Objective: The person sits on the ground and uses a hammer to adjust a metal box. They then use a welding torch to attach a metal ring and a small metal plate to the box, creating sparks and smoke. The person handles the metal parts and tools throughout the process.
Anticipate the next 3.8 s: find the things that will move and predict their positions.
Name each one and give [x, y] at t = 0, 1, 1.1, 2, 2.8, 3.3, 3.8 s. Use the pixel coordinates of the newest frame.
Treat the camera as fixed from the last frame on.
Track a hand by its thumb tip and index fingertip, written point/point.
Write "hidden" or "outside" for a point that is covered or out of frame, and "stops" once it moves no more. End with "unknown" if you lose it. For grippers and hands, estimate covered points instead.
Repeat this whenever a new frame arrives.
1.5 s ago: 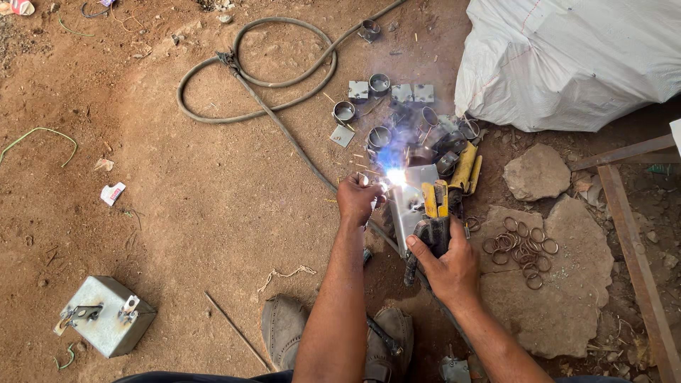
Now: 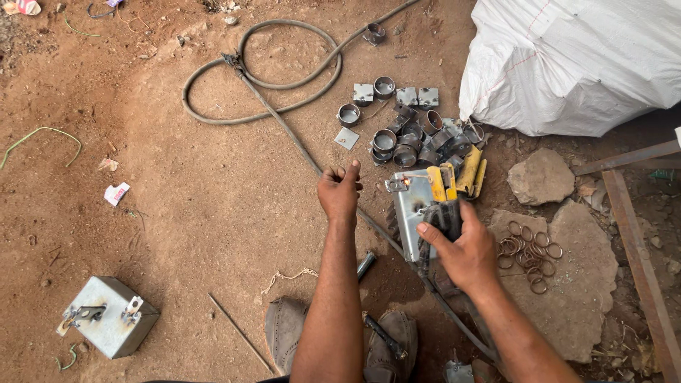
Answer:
yellow and black welding electrode holder: [446, 204] [444, 198] [444, 199] [452, 221] [446, 217] stops
left hand: [356, 164]/[347, 178] [329, 156]/[322, 154] stops
right hand: [420, 225]/[440, 210] [420, 221]/[438, 204] [420, 222]/[440, 204] [429, 243]/[448, 229] [422, 241]/[442, 222] stops

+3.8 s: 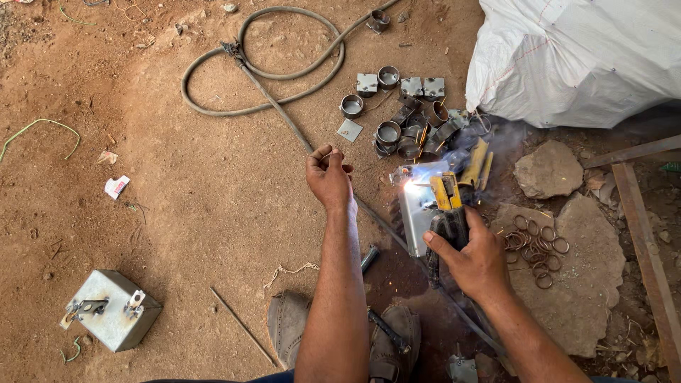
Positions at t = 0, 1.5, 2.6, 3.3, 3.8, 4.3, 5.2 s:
yellow and black welding electrode holder: [450, 213] [452, 214] [569, 199] [527, 236] [530, 247] [519, 260] [526, 288]
left hand: [336, 152]/[330, 149] [335, 155]/[330, 152] [334, 156]/[329, 152] [355, 131]/[348, 130] [404, 127]/[434, 120] [349, 259]/[358, 188] [345, 217]/[353, 213]
right hand: [426, 234]/[447, 221] [427, 238]/[446, 220] [525, 213]/[546, 204] [522, 253]/[535, 237] [522, 258]/[542, 252] [519, 267]/[532, 262] [500, 230]/[500, 232]

